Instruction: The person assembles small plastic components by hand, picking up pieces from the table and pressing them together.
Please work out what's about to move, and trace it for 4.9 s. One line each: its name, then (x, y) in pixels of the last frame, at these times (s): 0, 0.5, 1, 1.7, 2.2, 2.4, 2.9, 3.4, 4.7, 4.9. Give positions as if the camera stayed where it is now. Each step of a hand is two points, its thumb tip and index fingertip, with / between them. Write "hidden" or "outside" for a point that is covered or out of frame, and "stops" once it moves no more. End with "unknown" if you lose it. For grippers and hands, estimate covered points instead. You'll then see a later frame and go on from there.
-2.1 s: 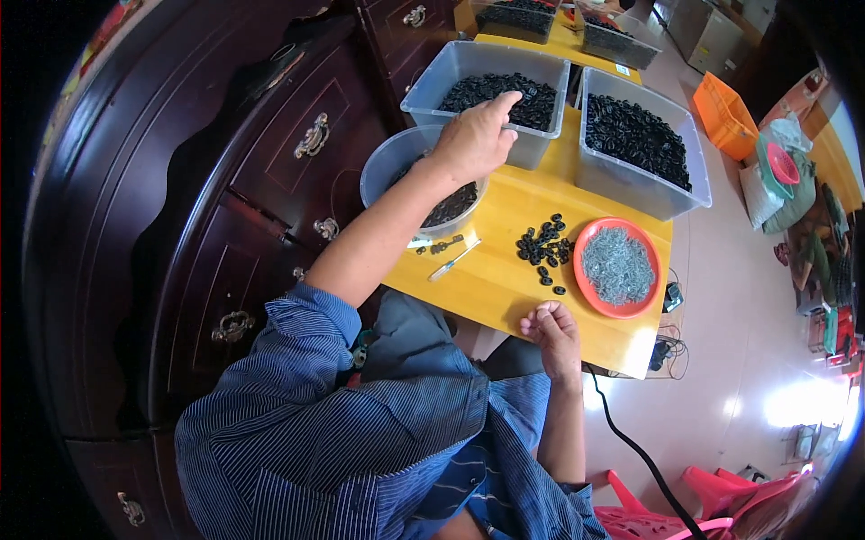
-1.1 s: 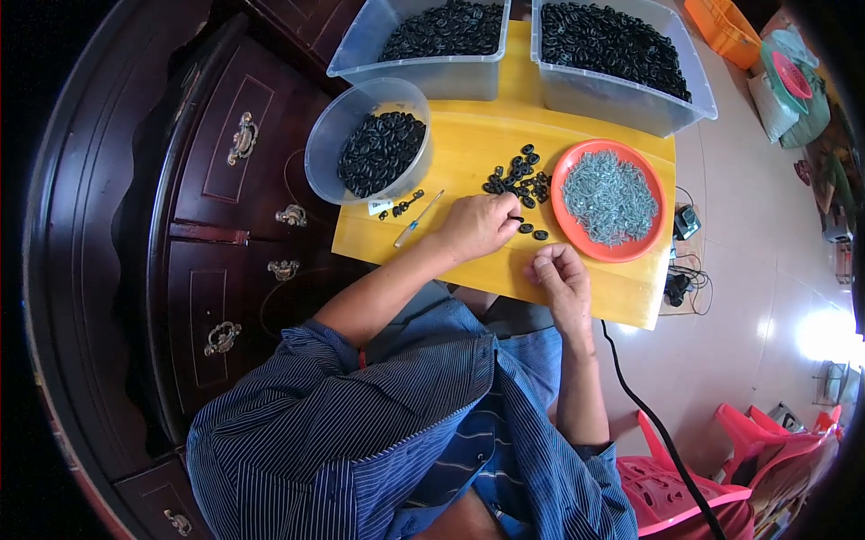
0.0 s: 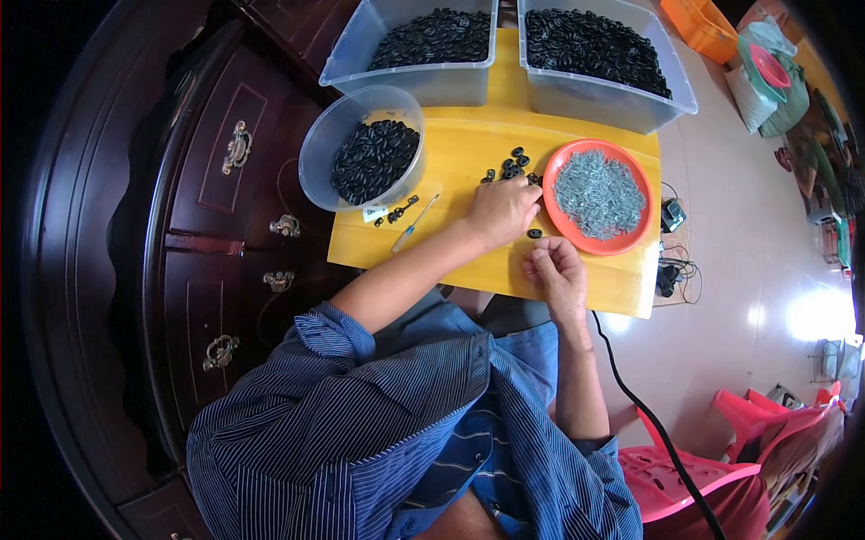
small black plastic plunger: hidden hidden hidden (554, 248) (589, 251) (585, 252) (572, 254) stops
left hand: (534, 207)/(534, 197) (530, 206)/(525, 200) (535, 221)/(530, 216) (552, 241)/(548, 251) (569, 224)/(562, 217) (573, 222)/(561, 219) (568, 216)/(560, 216) (574, 226)/(569, 220) (553, 233)/(558, 224) (555, 233)/(558, 223)
right hand: (537, 250)/(536, 247) (537, 249)/(535, 246) (540, 249)/(539, 244) (550, 252)/(556, 253) (588, 256)/(592, 245) (581, 256)/(584, 246) (570, 257)/(573, 248) stops

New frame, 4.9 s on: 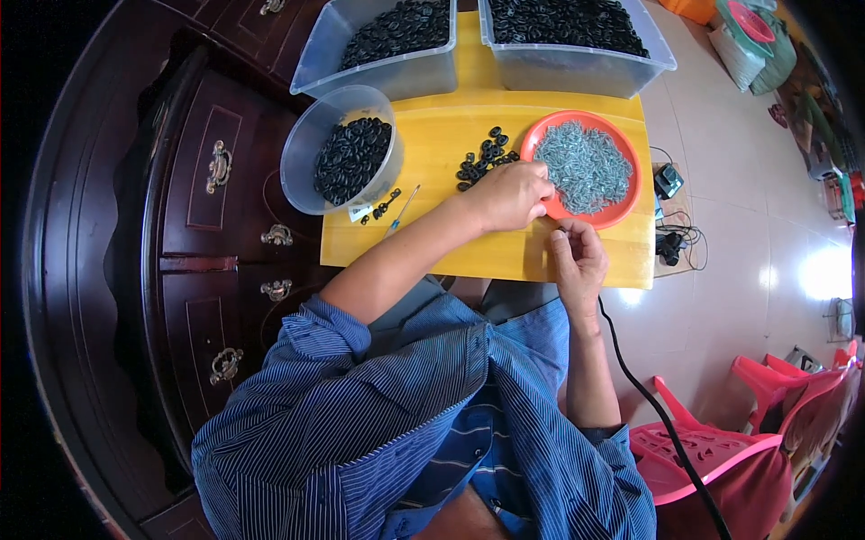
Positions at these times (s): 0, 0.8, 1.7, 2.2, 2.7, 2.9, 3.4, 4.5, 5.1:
small black plastic plunger: (560, 228) hidden (560, 230) (543, 233) stops
tiny metal spring: hidden hidden (513, 203) (529, 219) (531, 225) (533, 228) (531, 226) (530, 231) (533, 236)
left hand: (542, 211)/(545, 200) (539, 204)/(538, 201) (509, 204)/(509, 205) (526, 224)/(525, 223) (527, 229)/(530, 219) (528, 231)/(533, 219) (527, 230)/(533, 218) (521, 231)/(528, 217) (487, 200)/(490, 185)

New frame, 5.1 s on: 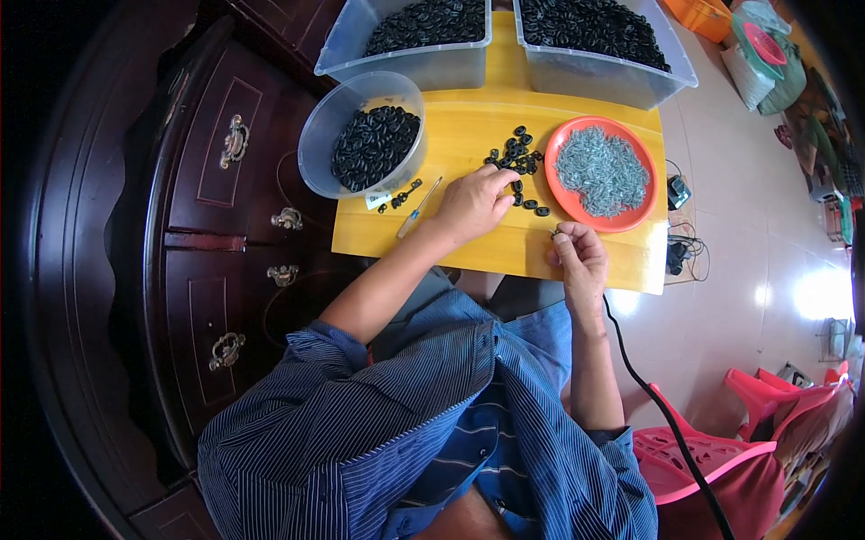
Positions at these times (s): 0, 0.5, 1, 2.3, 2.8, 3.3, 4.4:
black oval plastic shell: (518, 186) (518, 186) (522, 189) (523, 305) (523, 305) hidden (545, 283)
left hand: (508, 197)/(512, 183) (510, 189)/(513, 176) (518, 194)/(523, 180) (504, 206)/(508, 193) (517, 229)/(519, 215) (534, 311)/(536, 300) (541, 289)/(544, 278)

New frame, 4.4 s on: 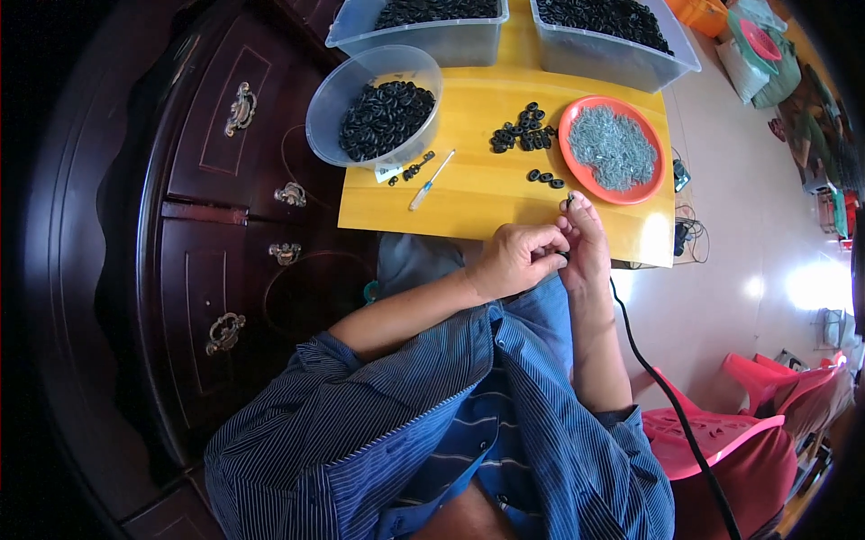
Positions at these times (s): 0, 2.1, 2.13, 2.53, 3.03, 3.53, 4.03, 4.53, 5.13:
black oval plastic shell: (564, 254) (556, 237) (558, 239) (566, 257) (566, 258) (565, 255) (561, 257) (555, 240) (563, 258)
left hand: (560, 259)/(563, 248) (551, 240)/(558, 230) (554, 243)/(561, 234) (558, 262)/(562, 252) (563, 269)/(565, 253) (561, 268)/(569, 252) (559, 267)/(566, 252) (554, 249)/(552, 247) (559, 268)/(567, 254)

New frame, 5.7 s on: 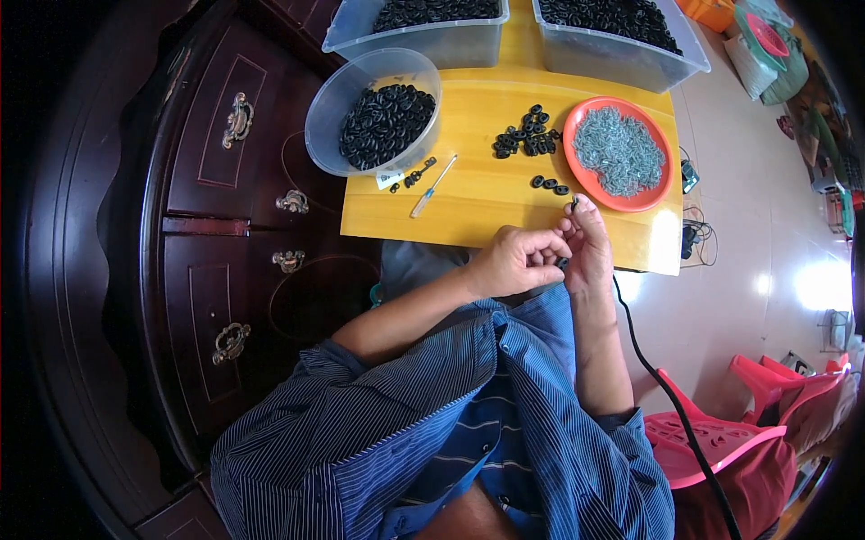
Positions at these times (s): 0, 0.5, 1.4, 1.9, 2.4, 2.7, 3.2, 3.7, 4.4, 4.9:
small black plastic plunger: (574, 204) (572, 206) (557, 212) (560, 206) (562, 208) (563, 206) stops
black oval plastic shell: (562, 263) (548, 230) (533, 212) (543, 228) (553, 242) (559, 266) (562, 264) stops
left hand: (559, 276)/(566, 258) (545, 243)/(551, 223) (533, 226)/(534, 207) (540, 237)/(545, 220) (548, 254)/(557, 233) (556, 276)/(557, 262) (563, 267)/(560, 262) (561, 270)/(568, 257) stops
right hand: (583, 205)/(579, 198) (582, 206)/(578, 199) (564, 212)/(561, 204) (568, 208)/(564, 201) (572, 206)/(570, 199) stops

